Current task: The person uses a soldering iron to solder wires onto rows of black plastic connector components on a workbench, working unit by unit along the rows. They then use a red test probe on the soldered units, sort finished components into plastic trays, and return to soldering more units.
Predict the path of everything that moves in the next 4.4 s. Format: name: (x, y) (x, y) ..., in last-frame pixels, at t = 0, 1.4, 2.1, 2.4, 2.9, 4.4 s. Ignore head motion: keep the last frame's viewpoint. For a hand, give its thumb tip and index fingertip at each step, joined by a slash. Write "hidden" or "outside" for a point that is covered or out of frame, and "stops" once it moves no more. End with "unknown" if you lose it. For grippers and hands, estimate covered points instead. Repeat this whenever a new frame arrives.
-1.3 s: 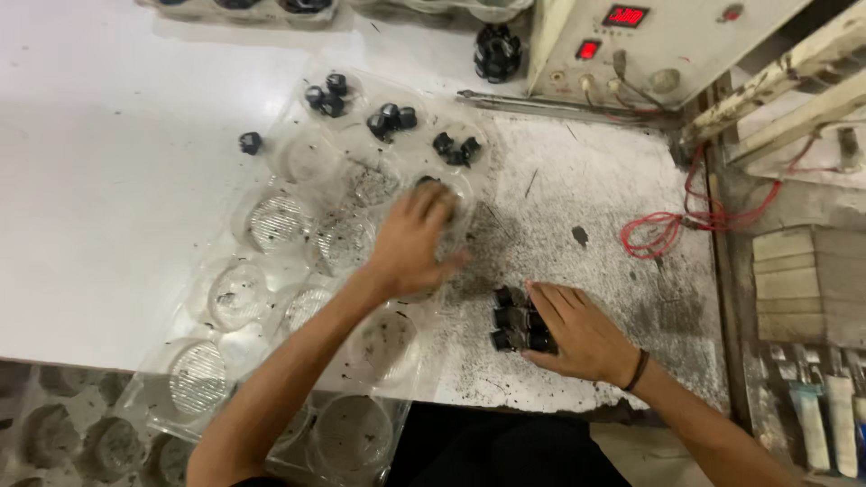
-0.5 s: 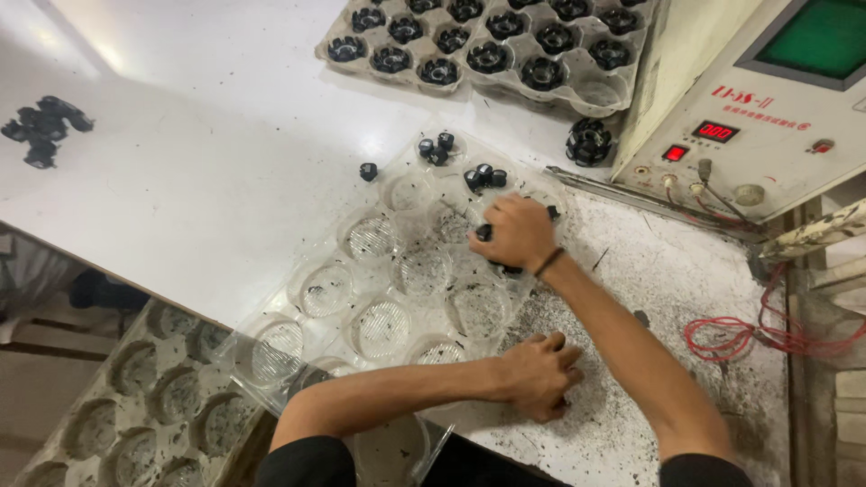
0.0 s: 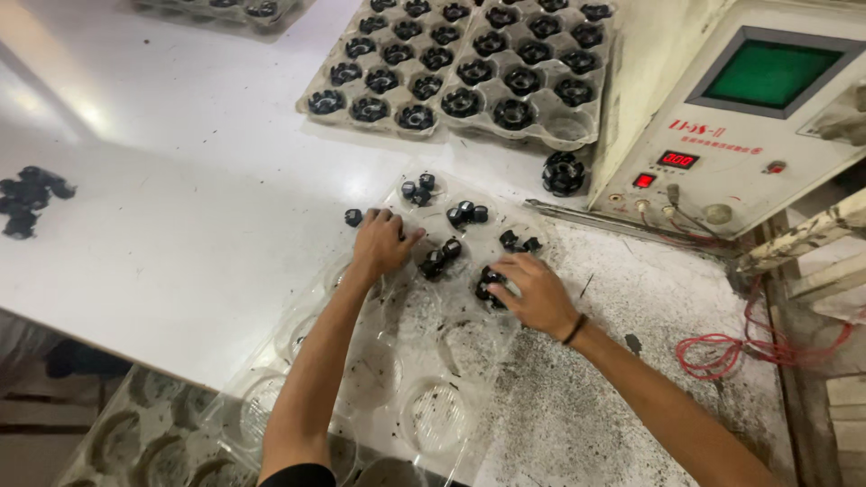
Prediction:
clear plastic tray: (399, 331) (372, 338) (309, 232) (388, 87) (454, 97) (451, 101)
small bunch of black connectors: (395, 233) (455, 23) (455, 23) (455, 23) (455, 23) hidden
single black connector: (353, 216) (353, 216) (353, 216) (353, 216) (353, 216) (404, 252)
left hand: (432, 224)/(405, 225) (292, 450)/(274, 388) (152, 301)/(159, 244) (256, 64)/(255, 34) (345, 162)/(321, 151) (181, 266)/(100, 268)
right hand: (489, 284)/(491, 261) (549, 202)/(558, 210) (583, 81)/(573, 84) outside (500, 84)/(509, 74) (386, 262)/(381, 232)

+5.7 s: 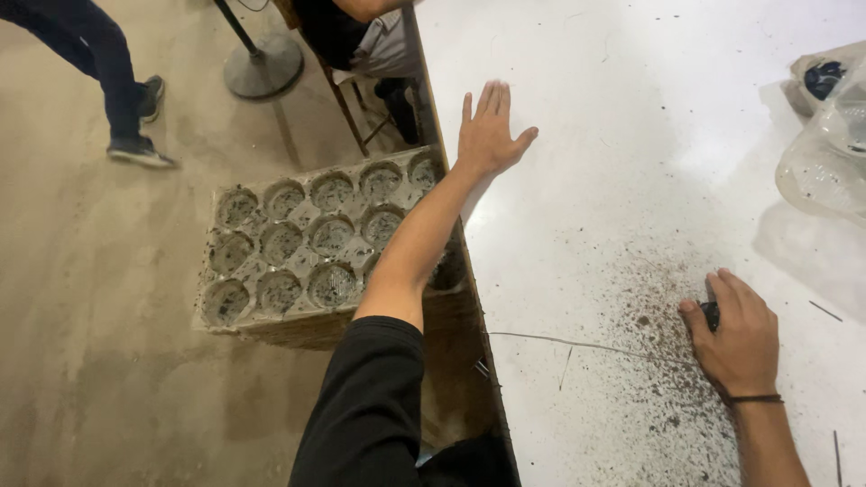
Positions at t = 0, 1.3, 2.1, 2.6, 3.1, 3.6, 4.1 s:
single black connector: (709, 314) (740, 214) hidden hidden hidden hidden hidden
pile of black connectors: hidden (664, 250) (659, 244) (746, 304) outside outside outside
left hand: (544, 126)/(505, 66) (705, 100)/(705, 43) (703, 186)/(715, 123) (745, 345)/(809, 284) outside outside outside
right hand: (683, 300)/(711, 280) (656, 282)/(726, 220) (670, 248)/(716, 203) (749, 312)/(797, 278) outside outside outside

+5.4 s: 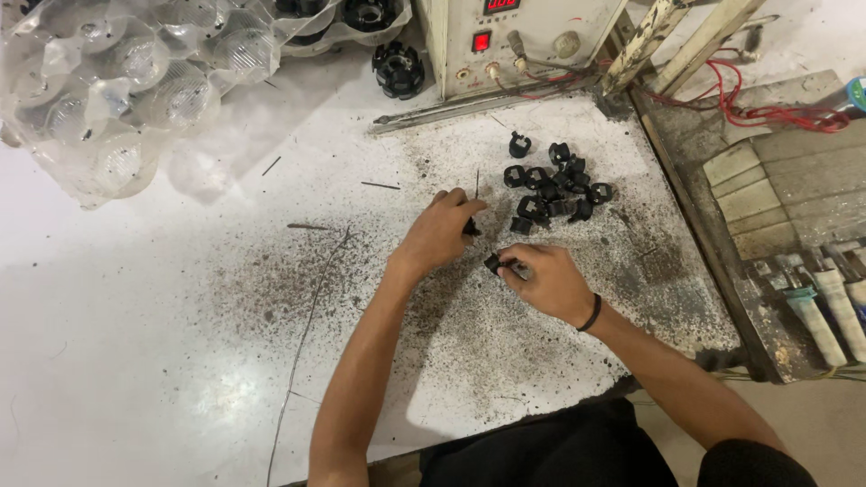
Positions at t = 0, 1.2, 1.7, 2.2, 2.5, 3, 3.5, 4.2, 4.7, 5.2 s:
left hand: (465, 239)/(481, 209) (472, 247)/(487, 227) (479, 275)/(486, 227) (475, 259)/(487, 209) (474, 258)/(483, 216) (479, 279)/(485, 207) (477, 278)/(485, 212) (483, 299)/(494, 204) (488, 304)/(486, 260) (484, 313)/(491, 303)
right hand: (502, 271)/(504, 261) (482, 272)/(487, 264) (531, 232)/(514, 216) (528, 269)/(514, 257) (485, 276)/(493, 276) (516, 211)/(512, 205) (497, 267)/(504, 272) (495, 315)/(504, 314) (532, 289)/(537, 274) (496, 333)/(504, 327)

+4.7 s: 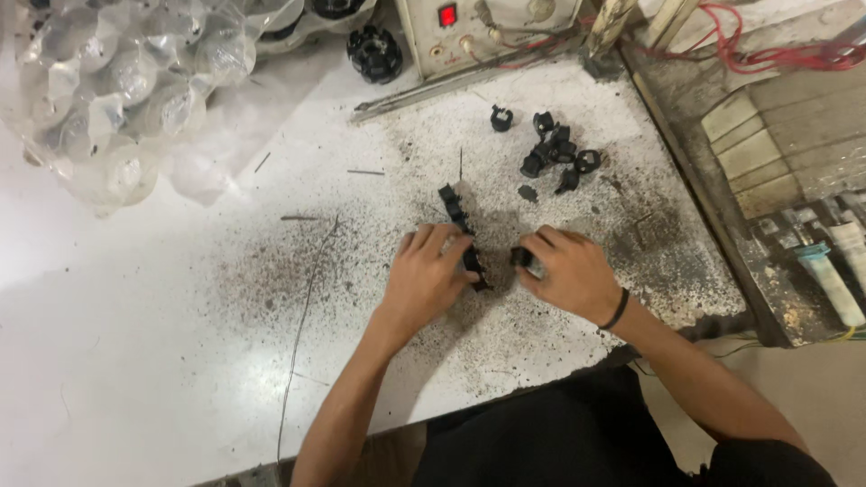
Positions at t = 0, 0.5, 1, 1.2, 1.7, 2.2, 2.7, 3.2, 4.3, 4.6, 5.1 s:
left hand: (476, 282)/(470, 238) (473, 291)/(478, 281) (485, 316)/(487, 298) (482, 312)/(485, 297) (478, 313)/(483, 304) (483, 309)/(480, 295) (431, 170)/(435, 158) (446, 178)/(446, 165) (469, 168)/(475, 154) (468, 170)/(473, 156) (480, 191)/(488, 166)
right hand: (523, 264)/(528, 249) (487, 310)/(496, 304) (517, 274)/(529, 261) (510, 333)/(515, 323) (541, 231)/(534, 224) (546, 220)/(550, 211) (442, 175)/(447, 170) (490, 182)/(486, 159) (500, 209)/(498, 193) (503, 159)/(502, 153) (527, 205)/(503, 187)

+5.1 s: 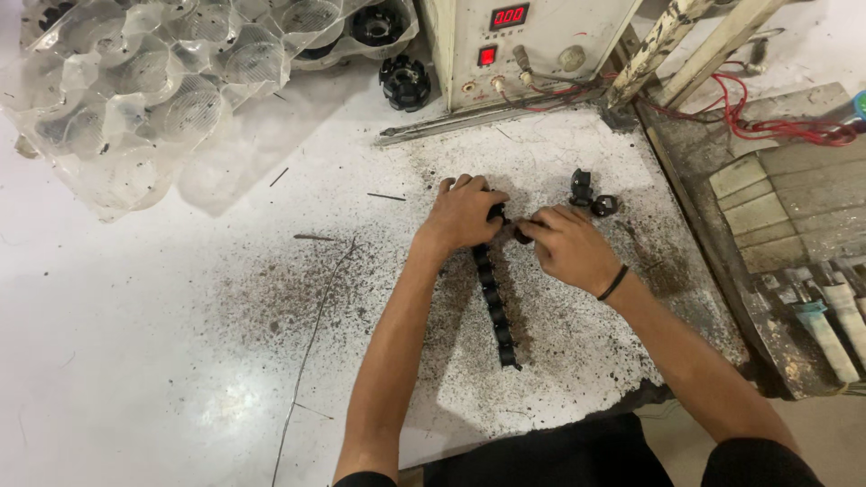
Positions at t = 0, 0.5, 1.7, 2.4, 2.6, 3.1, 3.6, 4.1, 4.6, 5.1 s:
soldering iron with teal collar: (825, 335) (825, 335) (825, 335) (825, 335) (825, 335) (825, 335) (817, 321) (790, 333) (797, 321) (847, 416)
thin solder wire: (309, 352) (309, 352) (309, 352) (309, 352) (309, 352) (309, 352) (307, 356) (305, 360) (311, 359) (319, 367)
left hand: (496, 225)/(505, 200) (498, 224)/(508, 204) (511, 262)/(518, 198) (513, 272)/(522, 202) (516, 285)/(527, 199) (510, 285)/(521, 201) (414, 247)/(381, 197) (336, 272)/(336, 271) (349, 275)/(338, 263) (354, 255)/(352, 254)
right hand: (544, 242)/(522, 223) (520, 236)/(526, 236) (581, 196)/(573, 190) (601, 218)/(595, 215) (562, 273)/(561, 271) (526, 301)/(539, 295) (815, 339)/(838, 320) (865, 333)/outside (810, 328)/(834, 325) (831, 404)/(860, 403)

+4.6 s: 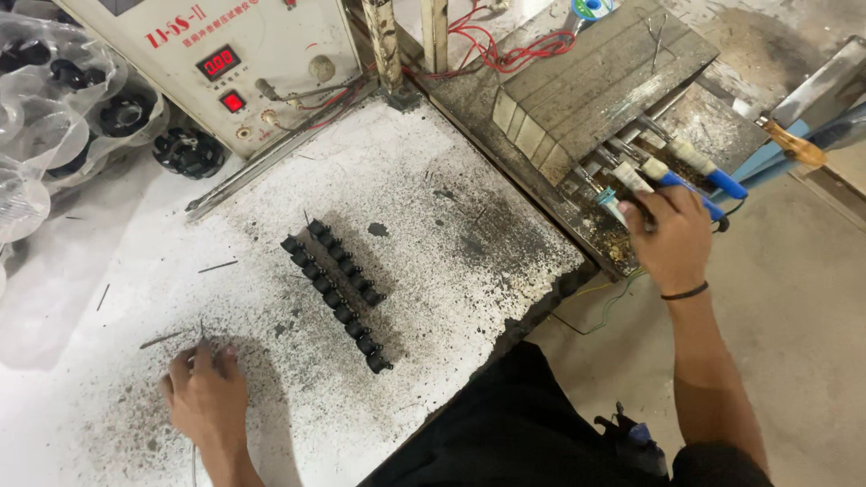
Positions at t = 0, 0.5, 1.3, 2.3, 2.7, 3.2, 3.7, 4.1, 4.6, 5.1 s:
soldering iron with teal collar: (616, 207) (662, 273) (643, 264) (619, 216) stops
white-handled soldering iron: (632, 180) (632, 180) (632, 180) (625, 279) (430, 296) (475, 267) (498, 287) (499, 285) (473, 280) (505, 265)
thin solder wire: (193, 460) (205, 463) (212, 483) (425, 436) (380, 447) (280, 477) hidden hidden hidden hidden
left hand: (222, 353)/(205, 348) (219, 333)/(218, 332) (252, 334)/(257, 329) (536, 355)/(545, 349) (452, 312)/(459, 303) (319, 330)/(334, 325) (362, 321)/(364, 301) (379, 318)/(382, 304) (392, 311)/(389, 299) (361, 303)/(359, 288)
right hand: (621, 210)/(635, 200) (644, 270)/(660, 261) (628, 265)/(644, 252) (628, 293)/(635, 271) (480, 382)/(469, 348) (480, 272)/(463, 252) (501, 288)/(500, 267) (502, 286)/(502, 263) (464, 277)/(475, 269) (510, 261)/(512, 238)

